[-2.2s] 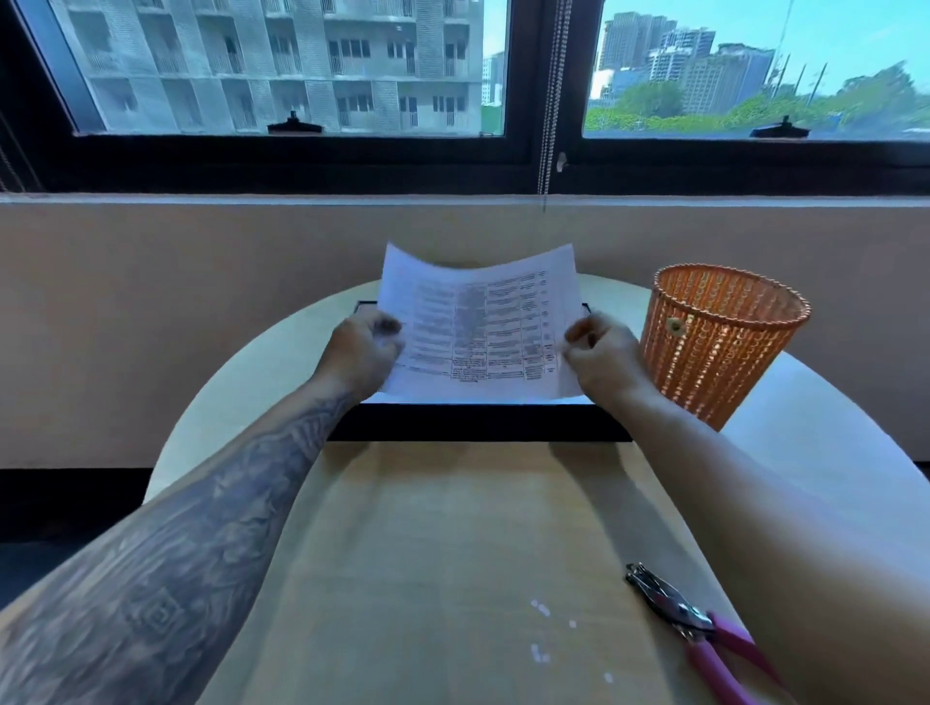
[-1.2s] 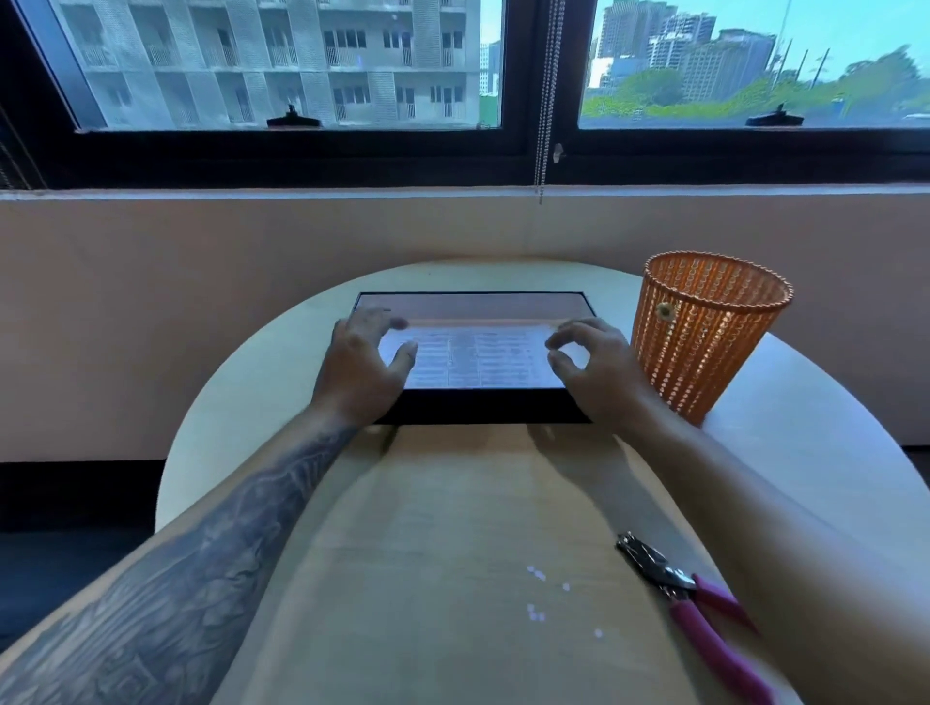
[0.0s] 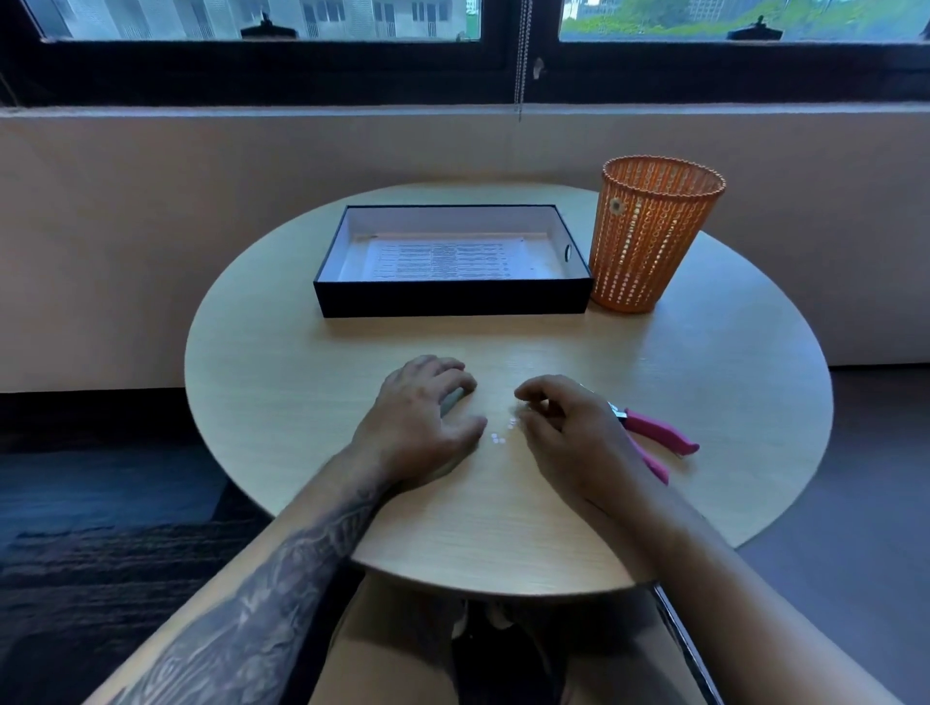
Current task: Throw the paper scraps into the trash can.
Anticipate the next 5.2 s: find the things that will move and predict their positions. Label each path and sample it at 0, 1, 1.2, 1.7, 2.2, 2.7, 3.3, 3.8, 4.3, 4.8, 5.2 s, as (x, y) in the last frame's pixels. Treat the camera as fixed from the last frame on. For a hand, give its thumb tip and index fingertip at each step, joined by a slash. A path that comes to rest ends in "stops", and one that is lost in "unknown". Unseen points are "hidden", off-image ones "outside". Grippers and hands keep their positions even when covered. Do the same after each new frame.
pinch of tiny white paper scraps: (504, 430) (511, 432) (512, 440) (514, 441) (514, 441) (512, 446) (516, 438) (517, 445) (518, 441) (519, 438) (547, 386)
left hand: (481, 418)/(475, 385) (481, 407)/(477, 385) (481, 406)/(477, 384) (480, 403)/(476, 389) (478, 401)/(476, 386) stops
right hand: (528, 413)/(515, 396) (520, 417)/(510, 415) (528, 424)/(508, 430) (549, 438)/(541, 438) (540, 432)/(528, 429) (527, 433)/(506, 429) (534, 431)/(516, 420) (527, 436)/(499, 436) (511, 425)/(515, 434) (514, 430)/(520, 437) (543, 387)/(546, 405)

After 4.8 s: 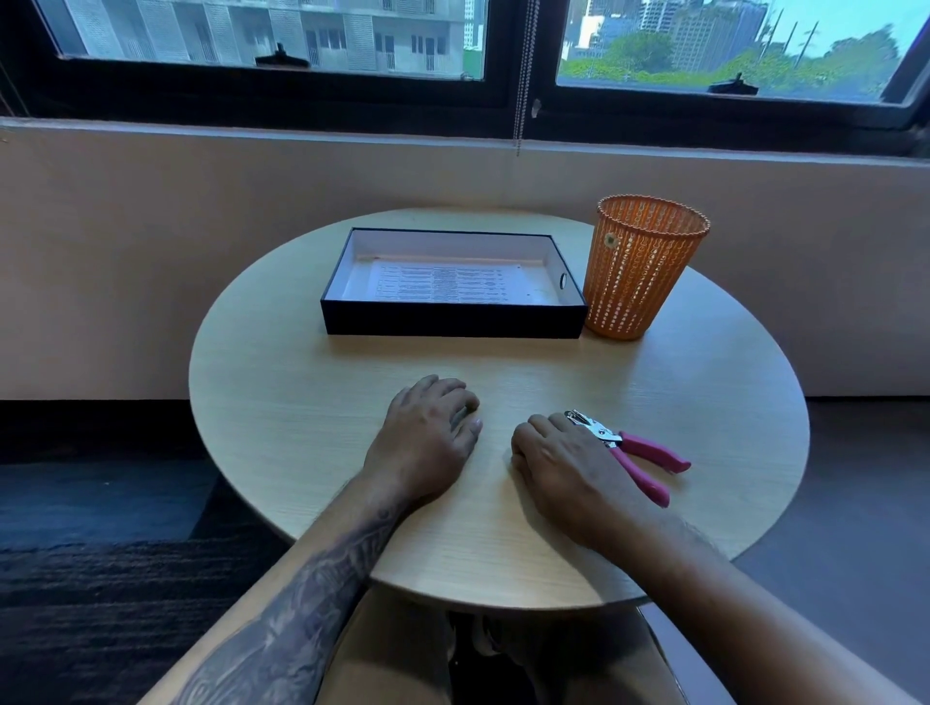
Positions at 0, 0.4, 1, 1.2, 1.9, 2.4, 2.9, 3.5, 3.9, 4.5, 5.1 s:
pinch of tiny white paper scraps: (517, 456) (546, 406) (668, 173) (658, 187) (653, 208) hidden hidden hidden hidden hidden hidden
tiny white paper scrap: hidden hidden hidden hidden hidden (519, 464) (519, 464) (518, 456) (516, 461) (516, 458) (529, 429)
left hand: (477, 415)/(476, 402) (475, 414)/(477, 401) (598, 222)/(600, 209) (627, 213)/(629, 206) (618, 226)/(629, 216) (593, 241)/(599, 212) (503, 392)/(502, 381) (495, 405)/(496, 391) stops
right hand: (513, 448)/(518, 455) (543, 408)/(545, 425) (670, 165)/(657, 182) (659, 175)/(650, 186) (657, 202)/(648, 207) (632, 199)/(628, 190) (531, 403)/(519, 398) (533, 458)/(513, 456) (534, 456)/(510, 461) (510, 451)/(512, 458) (528, 431)/(530, 441)

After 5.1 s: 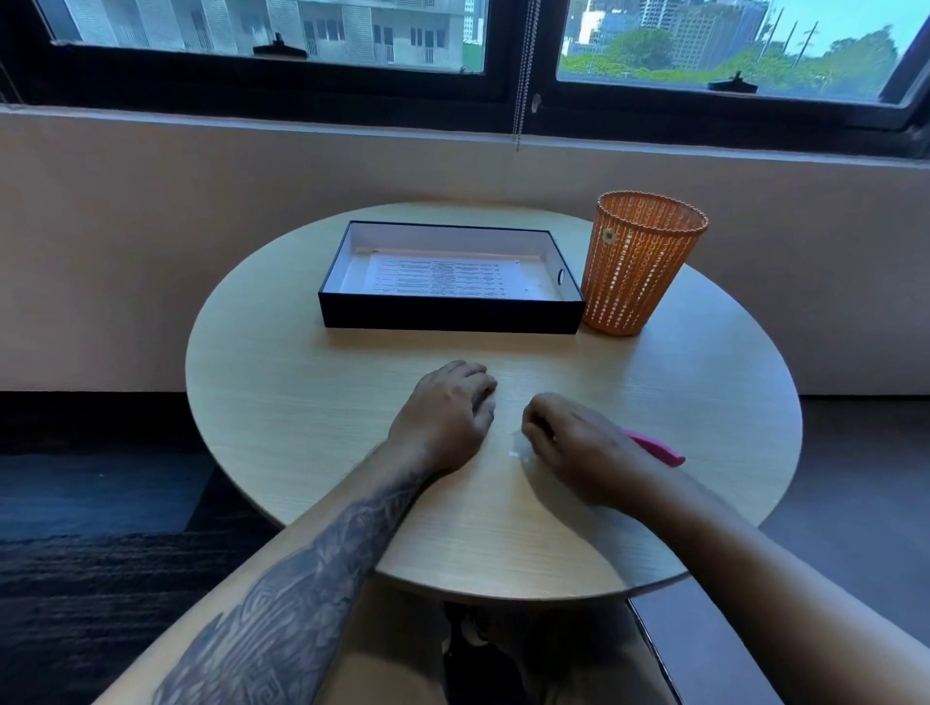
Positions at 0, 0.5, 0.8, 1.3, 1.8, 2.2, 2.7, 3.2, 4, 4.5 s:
tiny white paper scrap: (526, 423) (589, 335) (660, 194) (655, 208) (652, 219) hidden hidden hidden hidden hidden
left hand: (491, 398)/(493, 382) (505, 367)/(508, 354) (588, 244)/(592, 230) (617, 228)/(629, 206) (617, 230)/(630, 205) (588, 255)/(595, 220) (494, 401)/(493, 388) (497, 395)/(495, 379) stops
right hand: (525, 425)/(527, 435) (590, 334)/(591, 349) (660, 189)/(655, 204) (656, 197)/(650, 207) (653, 216)/(654, 213) (637, 210)/(635, 200) (517, 429)/(504, 424) (533, 443)/(510, 449) (518, 447)/(510, 431) (533, 441)/(500, 441)

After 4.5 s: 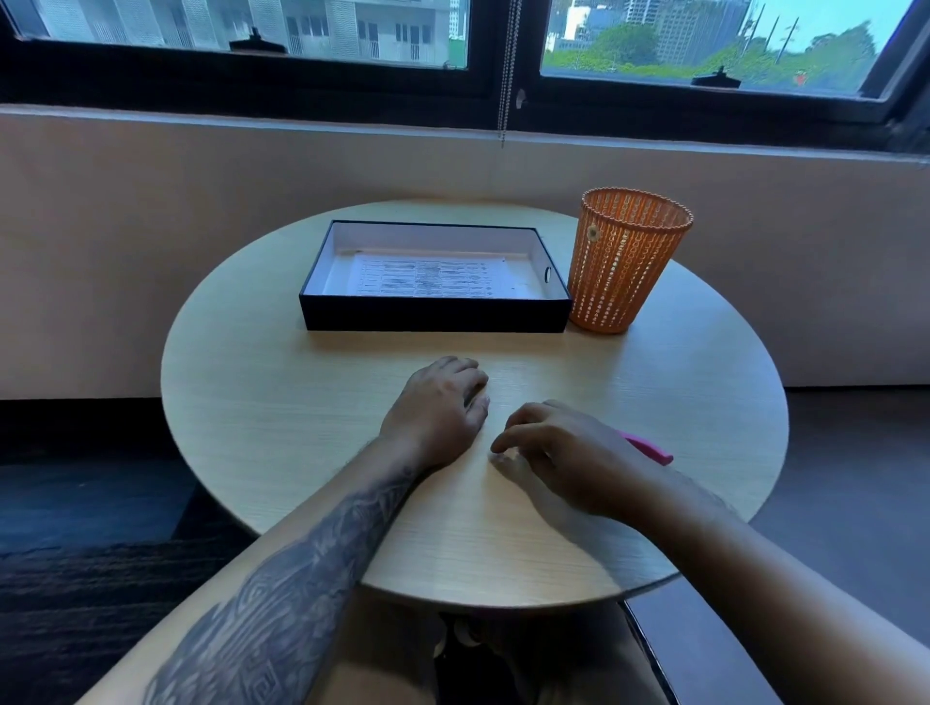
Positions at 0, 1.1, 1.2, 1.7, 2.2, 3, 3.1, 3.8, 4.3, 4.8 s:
tiny white paper scrap: (497, 451) (497, 452) (495, 454) (500, 445) (568, 349) (644, 194) (642, 201) hidden hidden hidden
left hand: (486, 392)/(484, 377) (484, 394)/(482, 383) (484, 393)/(483, 383) (484, 393)/(482, 380) (489, 380)/(493, 365) (601, 231)/(615, 209) (602, 231)/(615, 209) (588, 251)/(599, 210) (493, 392)/(497, 381) (491, 398)/(492, 383)
right hand: (520, 443)/(487, 444) (493, 449)/(493, 455) (497, 447)/(503, 461) (498, 443)/(511, 456) (565, 352)/(575, 364) (645, 184)/(642, 189) (645, 192)/(641, 198) (639, 194)/(631, 183) (527, 429)/(512, 421) (519, 460)/(499, 462)

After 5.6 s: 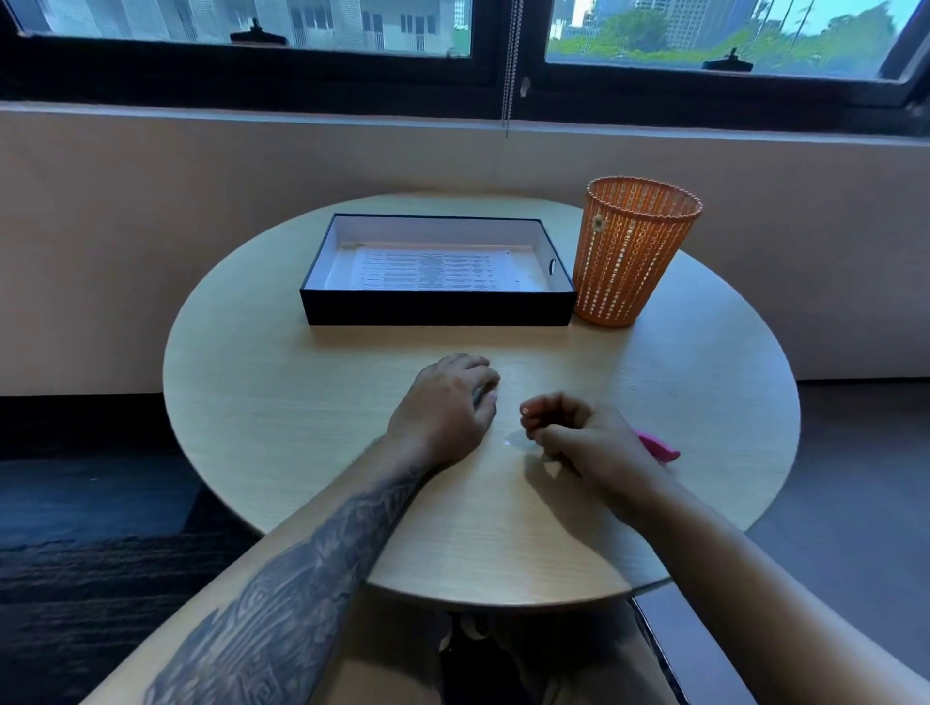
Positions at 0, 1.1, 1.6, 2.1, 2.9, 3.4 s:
tiny white paper scrap: (529, 432) (538, 432) (549, 424) (570, 387) (663, 184) (644, 201)
tiny white paper scrap: (507, 442) (511, 444) (484, 407) (513, 354) (639, 179) (629, 192)
left hand: (493, 392)/(496, 380) (511, 440)/(516, 449) (479, 415)/(495, 405) (514, 359)/(512, 351) (640, 179)/(639, 176) (629, 190)/(634, 190)
right hand: (539, 439)/(523, 416) (543, 437)/(535, 416) (553, 430)/(548, 409) (573, 390)/(571, 379) (664, 179)/(661, 181) (645, 199)/(644, 197)

